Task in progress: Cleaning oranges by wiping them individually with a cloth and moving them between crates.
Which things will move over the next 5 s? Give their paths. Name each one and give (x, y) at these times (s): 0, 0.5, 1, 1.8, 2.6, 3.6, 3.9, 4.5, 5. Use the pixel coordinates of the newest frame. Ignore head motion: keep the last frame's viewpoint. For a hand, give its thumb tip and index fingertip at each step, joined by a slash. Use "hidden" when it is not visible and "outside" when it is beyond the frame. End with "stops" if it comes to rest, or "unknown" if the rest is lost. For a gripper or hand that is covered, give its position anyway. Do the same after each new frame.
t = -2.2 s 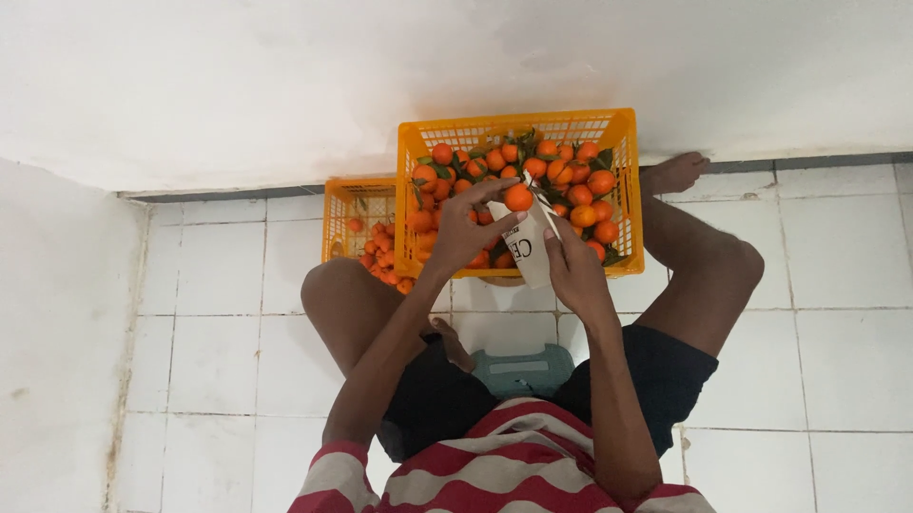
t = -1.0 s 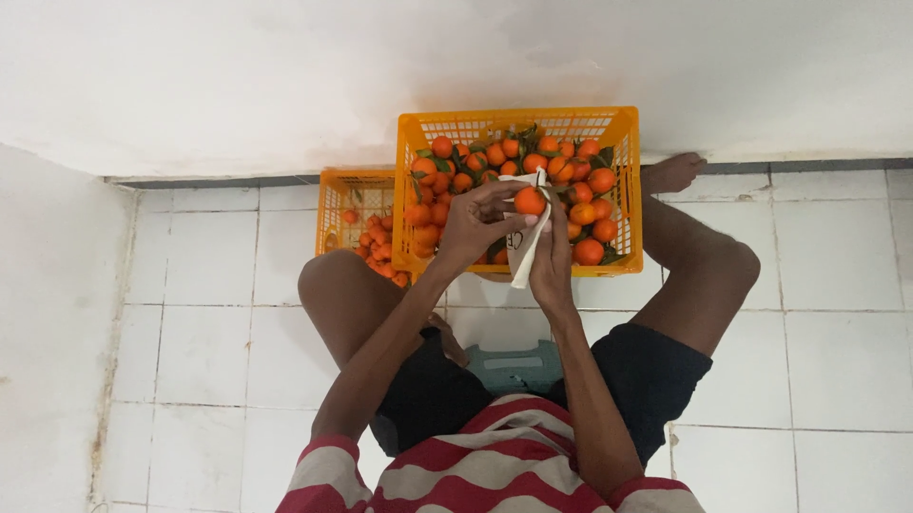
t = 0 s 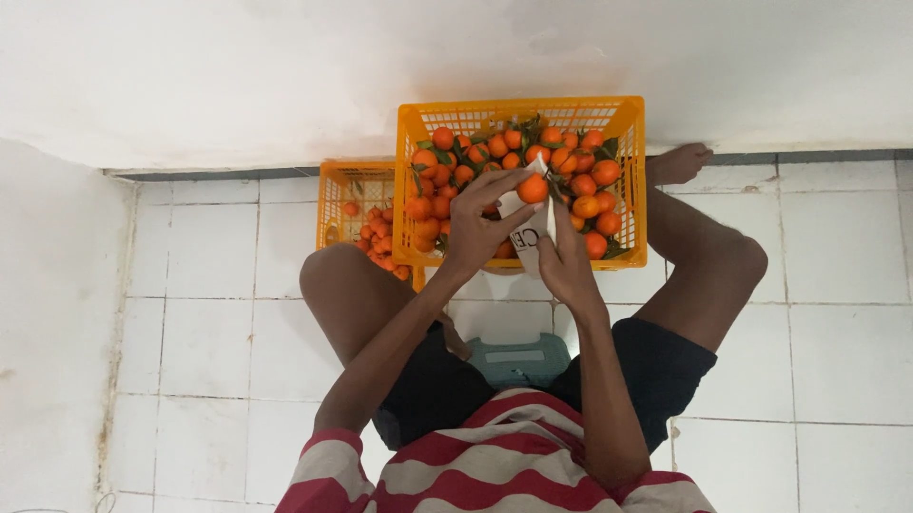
orange with stem and leaves: (532, 188) (529, 188) (536, 195) (553, 219) (527, 188) (502, 180) (503, 187) (511, 187) (517, 187)
white cloth with black lettering: (532, 225) (535, 227) (536, 226) (555, 192) (534, 217) (559, 204) (568, 218) (566, 216) (528, 217)
left hand: (544, 203)/(532, 162) (538, 207)/(525, 166) (546, 214)/(536, 171) (550, 238)/(552, 201) (540, 194)/(522, 174) (513, 181)/(498, 167) (519, 192)/(501, 162) (525, 202)/(509, 164) (532, 197)/(518, 165)
right hand: (547, 237)/(541, 178) (553, 216)/(547, 174) (558, 210)/(551, 181) (587, 190)/(555, 191) (521, 225)/(543, 187) (577, 212)/(574, 182) (543, 232)/(530, 196) (555, 226)/(533, 188) (570, 196)/(542, 179)

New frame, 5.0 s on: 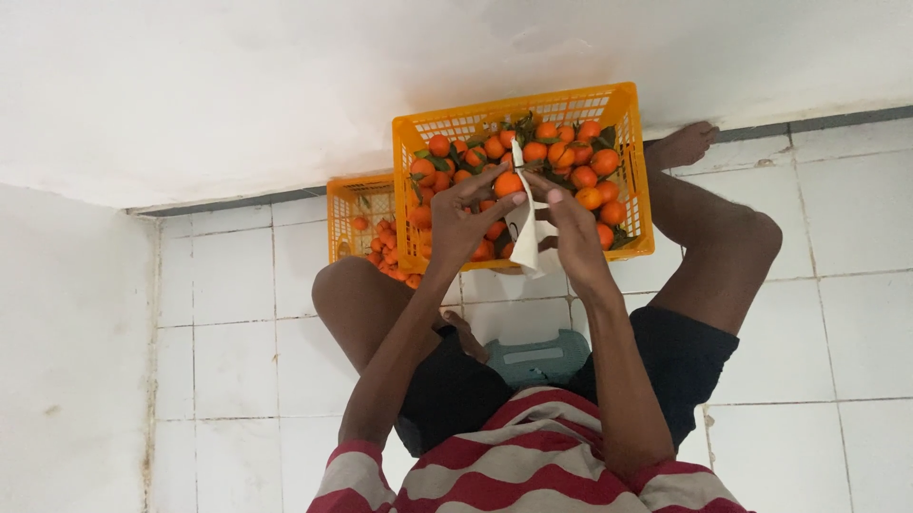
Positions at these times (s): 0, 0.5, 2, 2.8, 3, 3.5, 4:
orange with stem and leaves: (508, 185) (521, 190) (512, 184) (513, 185) (518, 188) (524, 196) (524, 184)
white cloth with black lettering: (524, 214) (531, 224) (523, 222) (513, 231) (517, 232) (523, 238) (525, 227)
right hand: (562, 189)/(534, 174) (545, 197)/(534, 172) (532, 201)/(530, 174) (536, 202)/(528, 174) (542, 199)/(530, 173) stops

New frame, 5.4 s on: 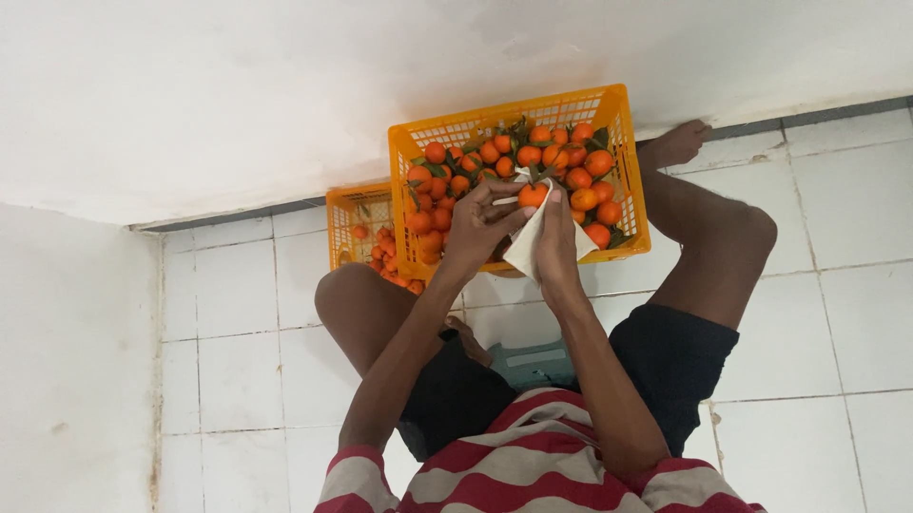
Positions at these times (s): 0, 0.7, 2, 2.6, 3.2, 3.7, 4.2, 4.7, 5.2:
orange with stem and leaves: (532, 197) (535, 195) (508, 187) (511, 188) (528, 206) (543, 213) (532, 195) (553, 223) (542, 203)
white cloth with black lettering: (532, 234) (538, 228) (526, 217) (527, 217) (525, 230) (540, 219) (526, 216) (534, 211) (525, 219)
left hand: (535, 209)/(524, 181) (536, 207)/(531, 180) (512, 196)/(501, 173) (519, 198)/(506, 175) (528, 218)/(524, 186) (540, 214)/(539, 193) (532, 209)/(517, 175) (548, 239)/(543, 201) (539, 222)/(528, 177)
right hand: (563, 189)/(542, 174) (562, 190)/(548, 170) (528, 211)/(523, 173) (533, 215)/(529, 170) (557, 211)/(547, 171) (570, 181)/(568, 151) (544, 215)/(556, 179) (567, 187)/(550, 178) (563, 182)/(522, 183)

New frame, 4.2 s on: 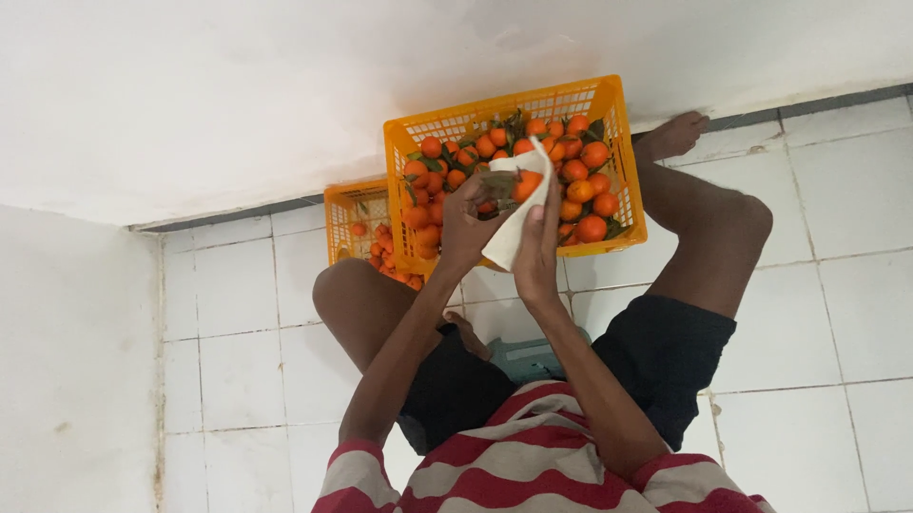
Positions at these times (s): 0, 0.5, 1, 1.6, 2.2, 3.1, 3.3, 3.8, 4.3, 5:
orange with stem and leaves: (526, 185) (547, 212) (536, 192) (540, 204) (529, 191) (519, 192) (523, 190) (523, 186) (434, 168) (339, 216)
left hand: (527, 199)/(512, 165) (543, 228)/(538, 190) (534, 211)/(522, 166) (546, 224)/(544, 176) (541, 222)/(519, 158) (527, 198)/(514, 165) (524, 196)/(495, 139) (532, 199)/(520, 173) (451, 176)/(432, 155) (360, 222)/(336, 212)
right hand: (537, 203)/(550, 168) (560, 175)/(545, 168) (557, 170)/(516, 172) (565, 173)/(535, 179) (557, 179)/(542, 168) (534, 184)/(525, 164) (538, 183)/(535, 168) (554, 181)/(539, 164) (557, 197)/(571, 163) (526, 215)/(536, 181)

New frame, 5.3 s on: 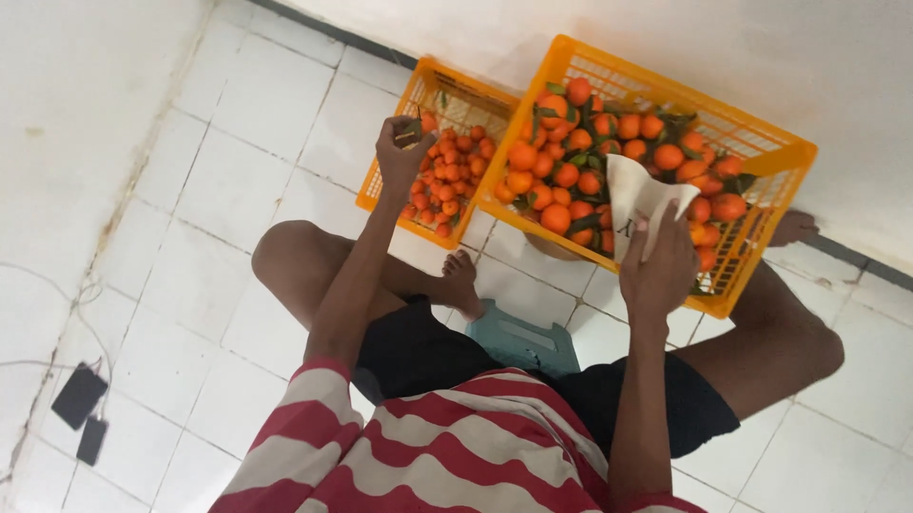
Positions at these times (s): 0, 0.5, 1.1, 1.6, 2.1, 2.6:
orange with stem and leaves: (425, 124) (397, 188) (394, 186) (393, 190) stops
white cloth with black lettering: (643, 204) (639, 200) (636, 185) (635, 180) (645, 199) (655, 210)
left hand: (437, 131)/(413, 119) (425, 184)/(413, 179) (429, 183)/(419, 170) (426, 189)/(424, 178) (419, 140)/(399, 118) (536, 82)/(546, 32)
right hand: (641, 227)/(675, 201) (641, 225)/(664, 199) (645, 212)/(662, 195) (643, 205)/(661, 193) (647, 224)/(674, 199) (657, 232)/(699, 210)

